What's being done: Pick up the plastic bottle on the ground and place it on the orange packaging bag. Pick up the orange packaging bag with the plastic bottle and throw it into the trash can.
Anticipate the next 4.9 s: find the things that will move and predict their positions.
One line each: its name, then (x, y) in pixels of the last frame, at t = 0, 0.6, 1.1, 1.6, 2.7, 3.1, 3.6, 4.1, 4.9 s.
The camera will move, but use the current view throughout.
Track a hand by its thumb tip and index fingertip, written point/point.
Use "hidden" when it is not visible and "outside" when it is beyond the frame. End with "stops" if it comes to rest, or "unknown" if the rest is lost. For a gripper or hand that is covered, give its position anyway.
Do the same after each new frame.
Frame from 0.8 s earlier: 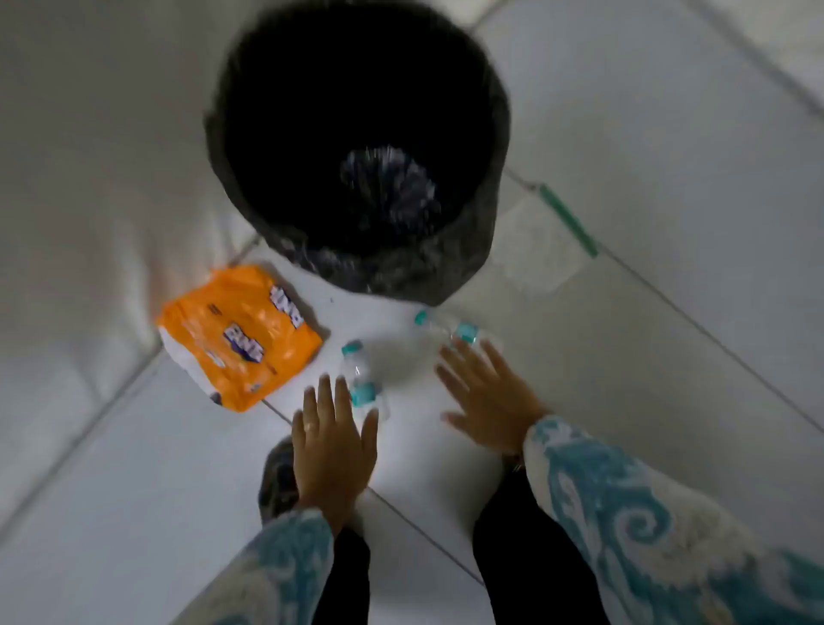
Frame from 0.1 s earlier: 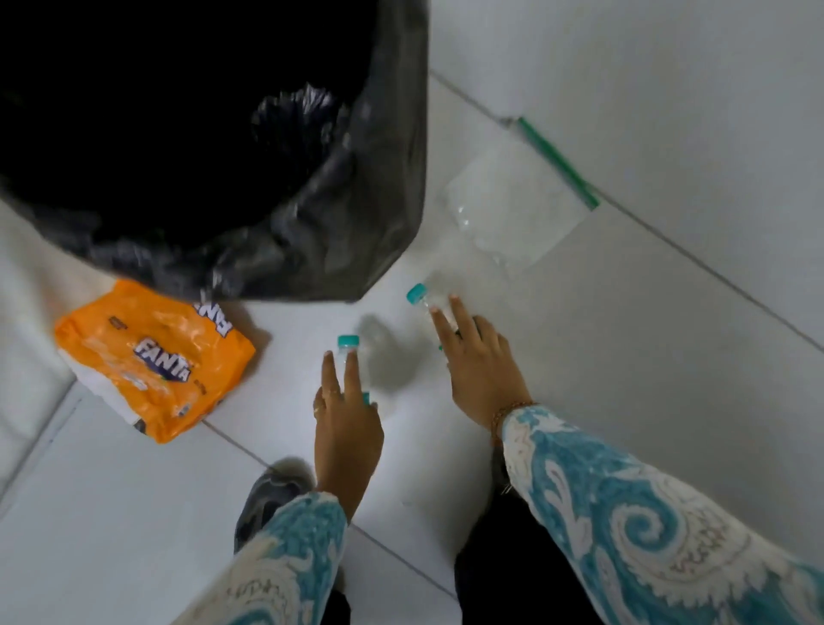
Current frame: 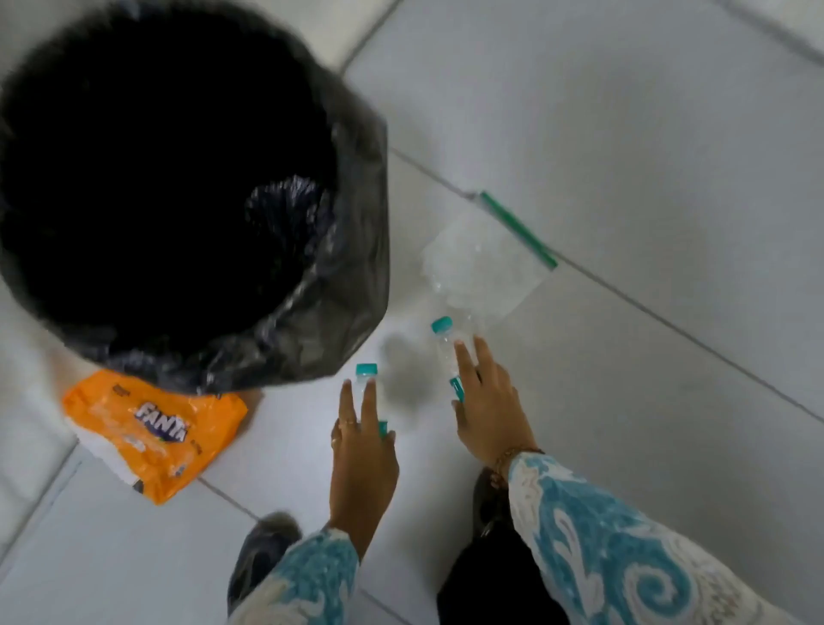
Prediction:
small clear plastic bottle with teal cap: (371, 410) (459, 264) (457, 268) (399, 372) (140, 424) (155, 469) (174, 466) (5, 522) outside
small clear plastic bottle with teal cap: (456, 365) (506, 247) (496, 259) (461, 346) (155, 450) (189, 478) (218, 472) (85, 518) (87, 141)
clear zip bag with green seal: (487, 260) (487, 260) (488, 258) (442, 359) (165, 438) (172, 464) (203, 461) (50, 512) (48, 86)
orange Fanta packaging bag: (152, 429) (152, 429) (152, 429) (152, 429) (152, 429) (152, 429) (191, 460) (8, 518) outside
left hand: (392, 428)/(365, 376) (472, 266)/(436, 244) (477, 265)/(435, 258) (417, 367)/(376, 351) (128, 455)/(120, 420) (153, 481)/(131, 456) (175, 464)/(154, 439) outside outside
right hand: (458, 404)/(461, 339) (491, 264)/(522, 229) (485, 272)/(507, 265) (453, 361)/(461, 371) (147, 464)/(202, 441) (188, 489)/(227, 432) (199, 463)/(261, 422) (65, 523)/(140, 448) (84, 144)/(158, 49)

